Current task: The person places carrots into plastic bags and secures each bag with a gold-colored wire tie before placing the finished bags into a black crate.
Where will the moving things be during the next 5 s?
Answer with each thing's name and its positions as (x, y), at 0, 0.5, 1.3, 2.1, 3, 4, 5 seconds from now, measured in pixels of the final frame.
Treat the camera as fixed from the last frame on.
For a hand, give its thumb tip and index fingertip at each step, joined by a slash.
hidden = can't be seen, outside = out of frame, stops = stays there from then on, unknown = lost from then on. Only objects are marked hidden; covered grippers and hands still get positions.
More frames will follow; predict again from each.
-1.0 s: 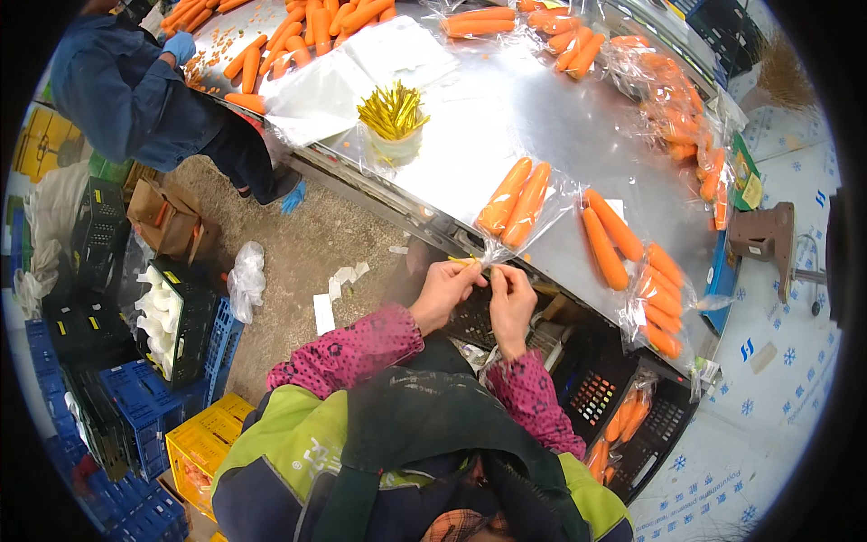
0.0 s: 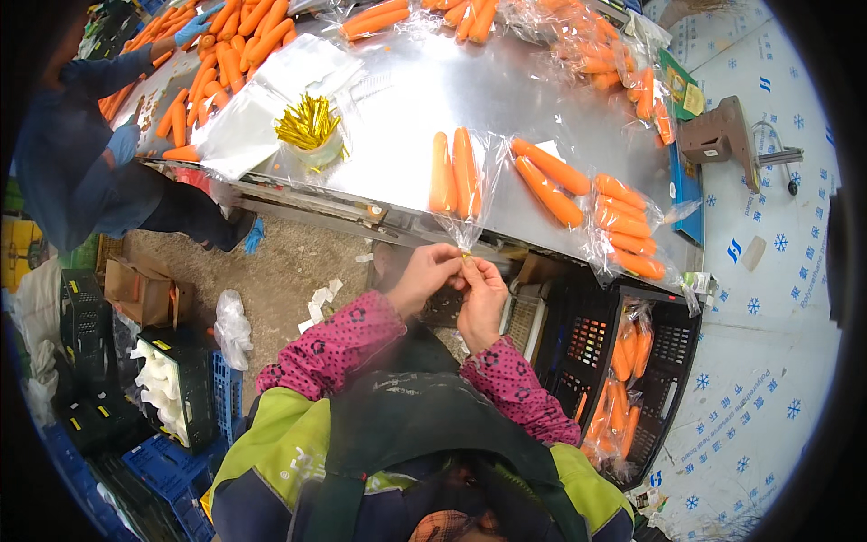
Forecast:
plastic bag of carrots: (455, 176) (473, 176) hidden (580, 162) stops
plastic bag of carrots: hidden hidden (589, 45) (436, 174) (447, 168) (439, 171) (439, 166)
gold wire tie: hidden hidden hidden hidden (372, 129) (411, 247) hidden
left hand: (460, 260)/(463, 256) (496, 256)/(495, 250) (445, 211)/(462, 227) (437, 270)/(436, 241) (442, 256)/(437, 259) (416, 242)/(433, 263) (410, 235)/(406, 256)
right hand: (470, 263)/(468, 262) (543, 214)/(541, 213) (570, 43)/(571, 43) (444, 283)/(454, 259) (376, 130)/(379, 137) (447, 246)/(447, 253) (423, 251)/(413, 236)

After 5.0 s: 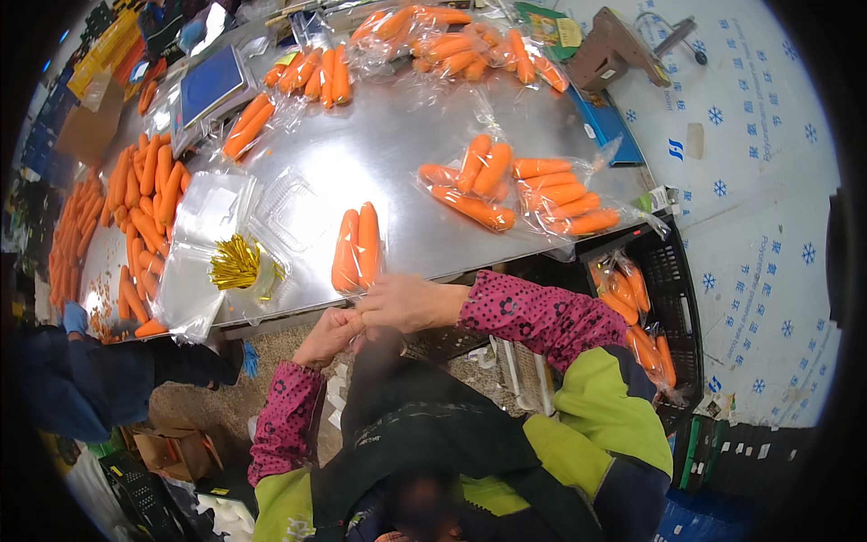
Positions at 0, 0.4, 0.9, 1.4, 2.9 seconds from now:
plastic bag of carrots: (356, 249) (366, 250) (365, 250) (413, 134) (415, 126)
gold wire tie: hidden hidden (401, 292) (508, 132) hidden
left hand: (365, 318)/(373, 335) (395, 320)/(390, 315) (413, 311)/(414, 297) (403, 315)/(406, 309) (428, 276)/(444, 290)
right hand: (383, 327)/(366, 320) (400, 316)/(403, 325) (414, 300)/(406, 304) (519, 143)/(519, 133) (454, 184)/(434, 184)

